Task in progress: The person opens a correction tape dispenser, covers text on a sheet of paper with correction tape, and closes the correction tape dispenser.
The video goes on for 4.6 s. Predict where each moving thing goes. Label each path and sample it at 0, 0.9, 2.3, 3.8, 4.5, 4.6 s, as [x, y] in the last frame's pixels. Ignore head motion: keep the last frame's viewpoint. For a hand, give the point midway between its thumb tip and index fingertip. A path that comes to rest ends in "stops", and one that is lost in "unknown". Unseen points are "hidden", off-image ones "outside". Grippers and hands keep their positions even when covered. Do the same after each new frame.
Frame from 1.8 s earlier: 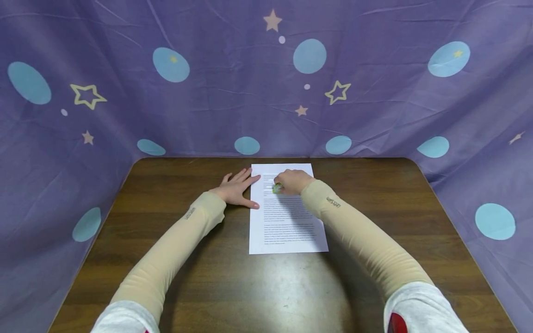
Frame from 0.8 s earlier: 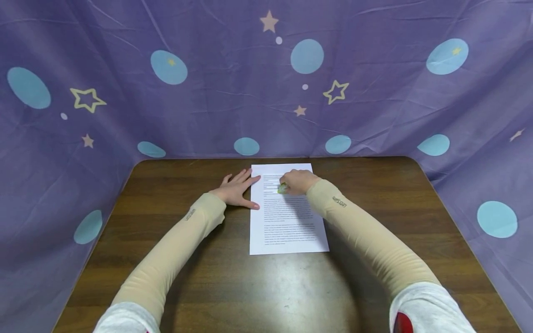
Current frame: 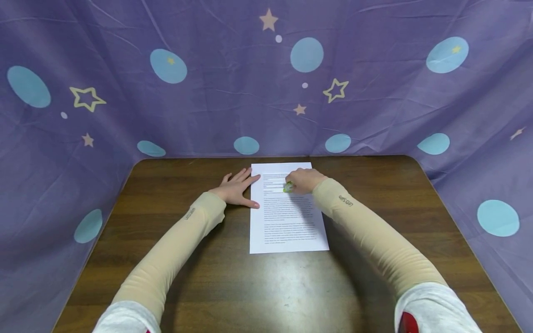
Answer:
green correction tape dispenser: [288, 187] [296, 187] [307, 187] [310, 185] [292, 186] [290, 187]
right hand: [286, 189] [294, 189] [305, 190] [307, 187] [287, 186] [286, 187]

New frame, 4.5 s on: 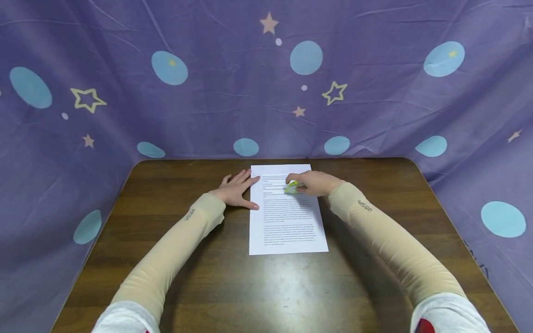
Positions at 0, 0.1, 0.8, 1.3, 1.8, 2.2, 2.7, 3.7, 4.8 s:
green correction tape dispenser: [291, 187] [289, 188] [286, 190] [285, 190] [285, 190] [289, 190] [293, 190] [301, 189] [311, 188]
right hand: [287, 188] [285, 188] [282, 191] [281, 192] [282, 191] [285, 191] [290, 190] [298, 190] [307, 190]

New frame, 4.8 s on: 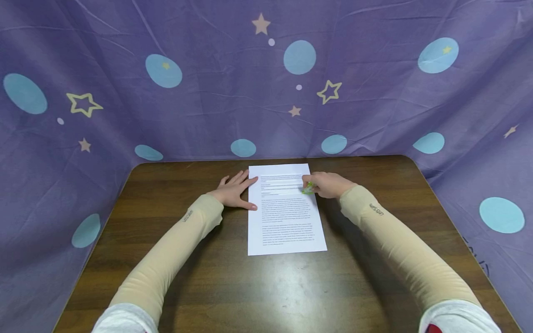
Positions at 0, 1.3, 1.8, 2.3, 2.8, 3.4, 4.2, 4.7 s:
green correction tape dispenser: [308, 188] [303, 186] [276, 189] [264, 191] [264, 192] [267, 192] [271, 191] [268, 194]
right hand: [304, 189] [298, 186] [272, 190] [260, 193] [259, 193] [263, 192] stops

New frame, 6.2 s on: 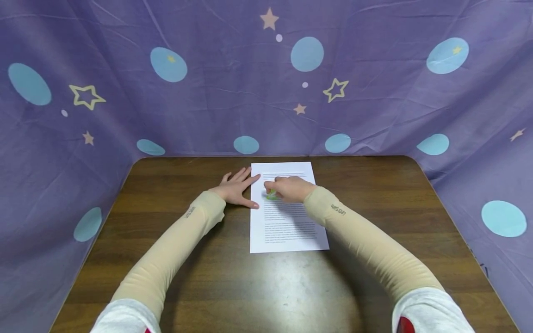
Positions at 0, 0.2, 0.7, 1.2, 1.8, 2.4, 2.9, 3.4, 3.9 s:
green correction tape dispenser: [272, 193] [274, 193] [278, 193] [284, 193] [291, 193] stops
right hand: [267, 194] [269, 194] [274, 194] [279, 193] [287, 193] stops

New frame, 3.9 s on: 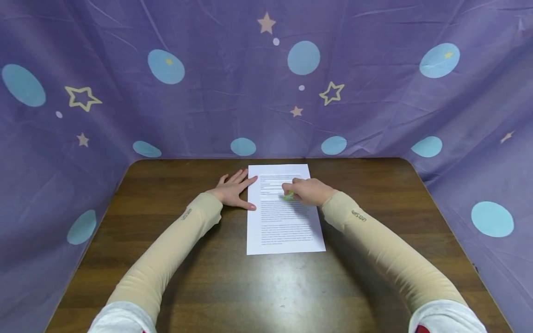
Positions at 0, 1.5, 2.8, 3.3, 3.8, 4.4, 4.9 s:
green correction tape dispenser: [289, 194] [308, 194] [284, 196] [280, 197] [279, 197] [281, 197] [284, 198]
right hand: [286, 195] [305, 193] [280, 196] [276, 198] [275, 198] [276, 198] [280, 198]

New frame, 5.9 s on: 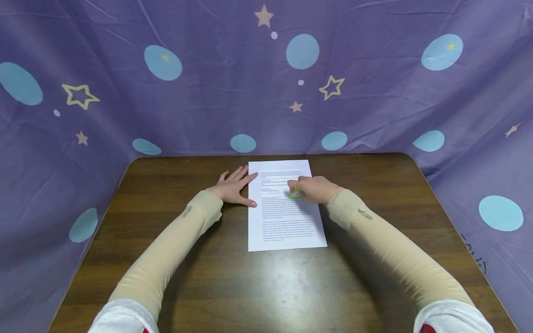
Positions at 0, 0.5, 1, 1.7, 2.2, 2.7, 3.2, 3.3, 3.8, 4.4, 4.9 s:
green correction tape dispenser: [295, 193] [301, 193] [310, 193] [314, 193] [314, 192] [303, 193] [291, 194] [289, 194] [276, 196] stops
right hand: [291, 193] [299, 193] [307, 193] [309, 194] [310, 193] [299, 192] [287, 194] [285, 194] [272, 196] [267, 197] [268, 197]

